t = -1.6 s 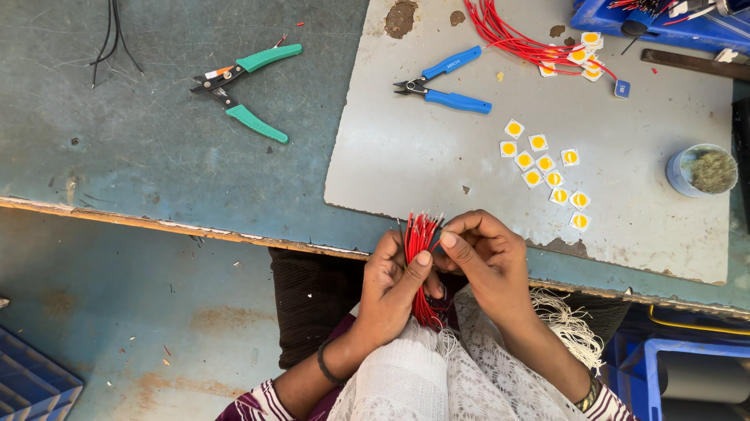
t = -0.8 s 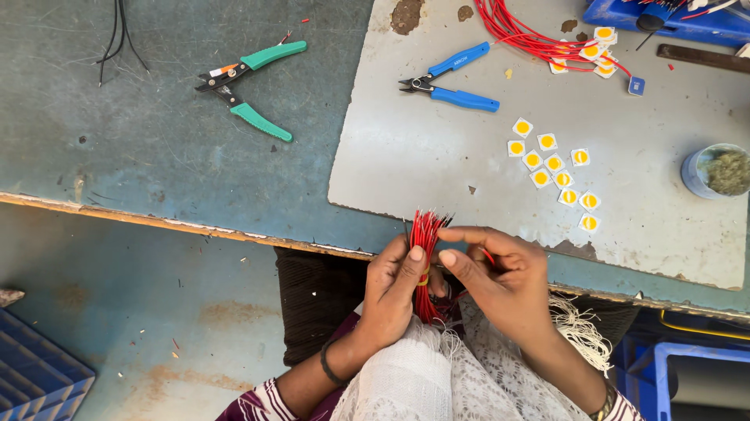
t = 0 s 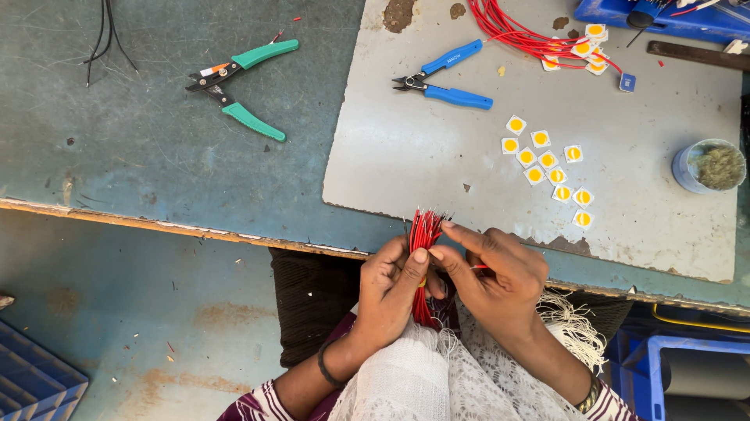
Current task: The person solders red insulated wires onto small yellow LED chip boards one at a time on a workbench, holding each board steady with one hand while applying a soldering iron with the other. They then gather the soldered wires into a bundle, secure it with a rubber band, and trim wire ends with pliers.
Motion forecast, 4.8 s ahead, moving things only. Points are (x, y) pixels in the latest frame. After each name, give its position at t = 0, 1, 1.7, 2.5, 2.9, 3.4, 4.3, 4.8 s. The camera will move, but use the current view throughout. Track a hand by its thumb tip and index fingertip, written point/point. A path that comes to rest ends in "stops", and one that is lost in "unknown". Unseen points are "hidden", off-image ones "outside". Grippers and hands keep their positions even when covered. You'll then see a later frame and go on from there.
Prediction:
banded bundle of red and black wires: (422, 284) (424, 272) (438, 266) (433, 270) (433, 266) (437, 270) (428, 267) (428, 269)
small bunch of red wires: (480, 268) (537, 273) (543, 273) (590, 241) (599, 255) (529, 264) (541, 265) (523, 261)
left hand: (422, 253)/(437, 250) (425, 273)/(440, 273) (436, 274)/(449, 269) (434, 280)/(447, 266) (433, 276)/(445, 269) (440, 280)/(450, 268) (429, 275)/(440, 273) (426, 278)/(441, 270)
right hand: (439, 250)/(450, 225) (487, 229)/(478, 223) (472, 228)/(475, 235) (583, 173)/(591, 187) (649, 187)/(615, 206) (468, 242)/(472, 244) (551, 214)/(535, 228) (470, 248)/(465, 243)

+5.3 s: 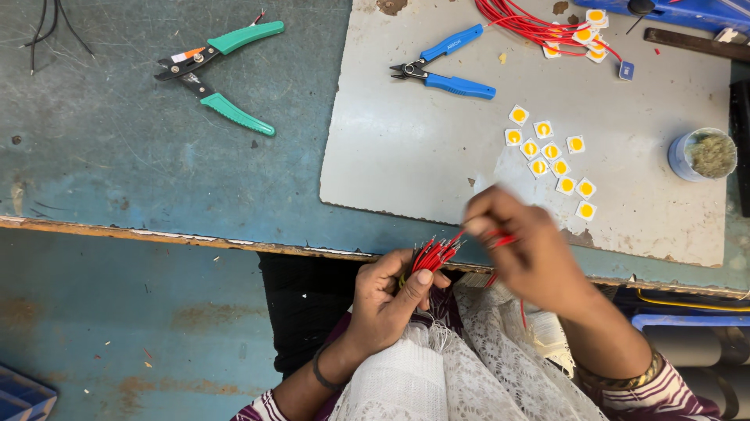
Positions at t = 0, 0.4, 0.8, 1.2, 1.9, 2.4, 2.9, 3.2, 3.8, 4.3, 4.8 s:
banded bundle of red and black wires: (425, 263) (422, 265) (418, 260) (407, 285) (423, 258) (426, 258) (421, 253) (423, 253) (417, 247) (424, 250) (430, 253)
small bunch of red wires: (506, 255) (577, 241) (639, 249) (587, 248) (522, 270) (507, 248) (508, 249) (511, 256) (495, 271) (513, 252) (525, 262)
left hand: (424, 273)/(436, 264) (422, 270)/(436, 269) (418, 265)/(432, 267) (409, 253)/(423, 255) (434, 264)/(433, 258) (437, 264)/(441, 255) (431, 255)/(439, 249) (435, 256)/(434, 244) (430, 249)/(428, 249) (437, 255)/(435, 252) (443, 257)/(436, 248)
right hand: (488, 224)/(483, 222) (639, 177)/(614, 185) outside/(740, 215) (668, 189)/(641, 219) (482, 249)/(486, 224) (444, 245)/(452, 222) (445, 248)/(454, 229) (455, 249)/(465, 233) (450, 242)/(452, 220) (453, 248)/(464, 230) (467, 257)/(476, 247)

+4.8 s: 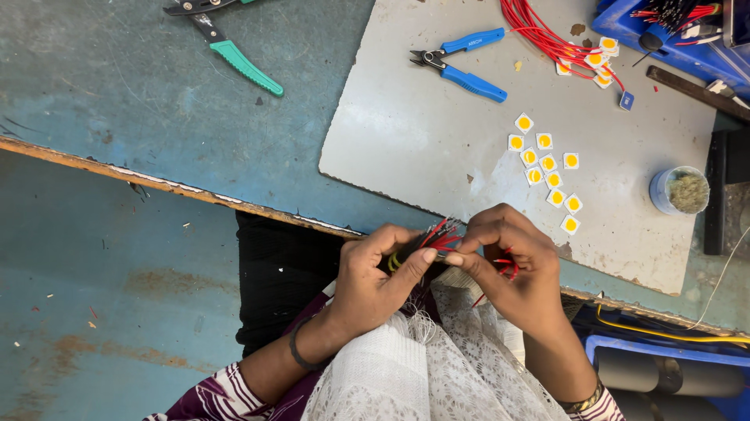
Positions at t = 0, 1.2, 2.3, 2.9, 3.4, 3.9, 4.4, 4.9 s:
banded bundle of red and black wires: (418, 247) (409, 251) (388, 269) (381, 264) (377, 265) (374, 266) (374, 265) (382, 269)
small bunch of red wires: (507, 269) (649, 276) (629, 327) (497, 272) (487, 275) (471, 282) (462, 286) (452, 286)
left hand: (431, 252)/(424, 243) (418, 256)/(418, 259) (398, 236)/(403, 244) (395, 232)/(396, 232) (387, 232)/(390, 232) (371, 223)/(393, 229) (368, 221)/(392, 228) (390, 234)/(394, 236)
right hand: (452, 256)/(463, 247) (724, 239)/(710, 255) (727, 285)/(719, 289) (464, 237)/(462, 221) (442, 236)/(446, 208) (427, 234)/(431, 209) (418, 243)/(423, 228) (406, 246)/(410, 231)

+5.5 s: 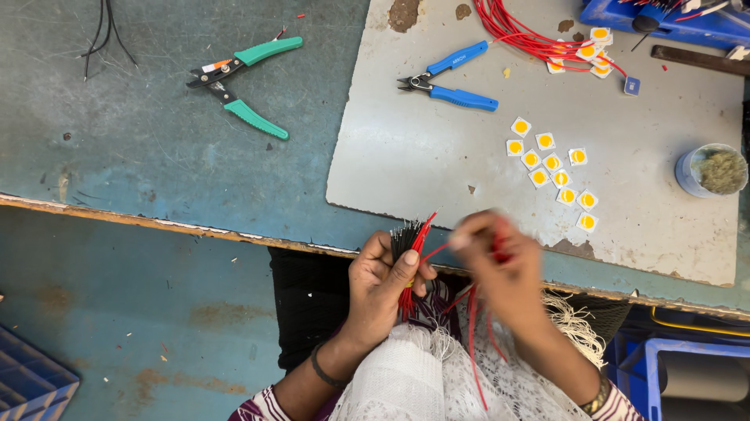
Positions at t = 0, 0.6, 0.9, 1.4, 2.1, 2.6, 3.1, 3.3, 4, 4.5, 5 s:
banded bundle of red and black wires: (408, 284) (402, 283) (394, 276) (298, 211) (289, 210) (285, 207) (284, 216) (286, 221) (288, 203) (285, 190) (290, 212)
small bunch of red wires: (483, 287) (589, 286) (516, 283) (539, 277) (525, 281) (506, 290) (486, 294) (484, 298) (482, 298) (518, 294) outside
left hand: (412, 255)/(409, 258) (389, 247)/(409, 250) (377, 236)/(400, 237) (221, 178)/(247, 162) (208, 180)/(229, 165) (206, 186)/(225, 169) (207, 191)/(225, 181) (205, 197)/(227, 193) (213, 195)/(228, 182) (235, 187)/(222, 165) (449, 307)/(454, 212)
right hand: (463, 234)/(468, 238) (631, 216)/(623, 233) (526, 209)/(516, 225) (557, 188)/(537, 221) (546, 189)/(539, 248) (524, 218)/(509, 259) (452, 255)/(453, 256) (443, 258)/(442, 254) (441, 260)/(444, 254) (494, 241)/(497, 234) outside

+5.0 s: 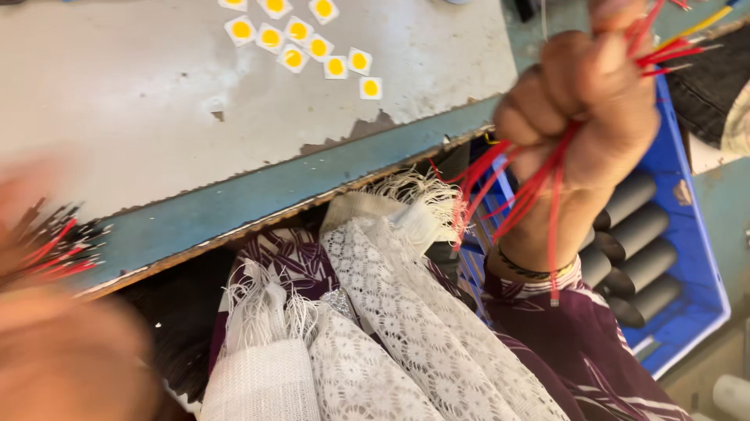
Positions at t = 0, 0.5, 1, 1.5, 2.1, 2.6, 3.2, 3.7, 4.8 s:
banded bundle of red and black wires: (35, 251) outside stops
small bunch of red wires: (562, 146) (483, 181) (443, 190) (334, 154) (331, 181) (338, 187) (324, 185) stops
left hand: (219, 285)/(151, 162) (465, 189)/(471, 200) (423, 188)/(448, 208) (335, 173)/(344, 187) (335, 195)/(343, 186) (342, 203)/(349, 190) (327, 195)/(340, 188) (326, 196)/(340, 186) (325, 202)/(333, 178)
right hand: (611, 38)/(603, 43) (504, 150)/(487, 123) (520, 157)/(455, 155) (384, 162)/(399, 29) (341, 191)/(310, 148) (347, 185)/(338, 62) (340, 193)/(342, 88) (333, 194)/(301, 159) (329, 184)/(310, 145)

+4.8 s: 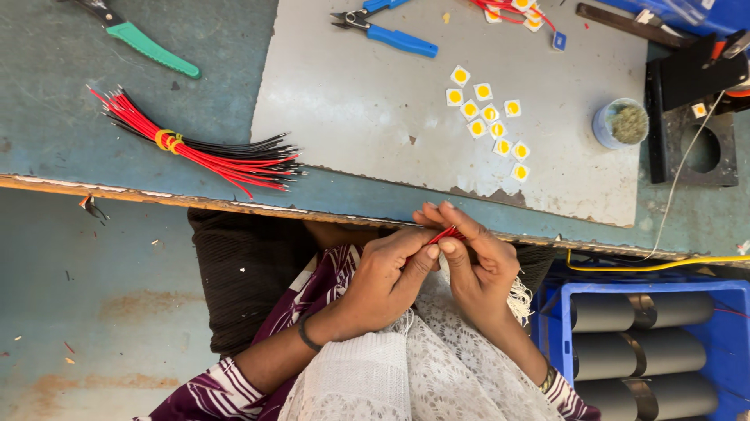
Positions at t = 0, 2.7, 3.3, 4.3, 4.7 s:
small bunch of red wires: (438, 239) (374, 236) (393, 252) (384, 254) (382, 255)
blue-handled cutting pliers: (386, 22) hidden (460, 287) (442, 281) (442, 282)
left hand: (436, 249)/(448, 234) (386, 236)/(388, 242) (417, 252)/(418, 247) (405, 258)/(406, 255) (401, 257)/(404, 252)
right hand: (442, 237)/(445, 201) outside (447, 304)/(440, 267) (424, 308)/(415, 270) (424, 301)/(416, 277)

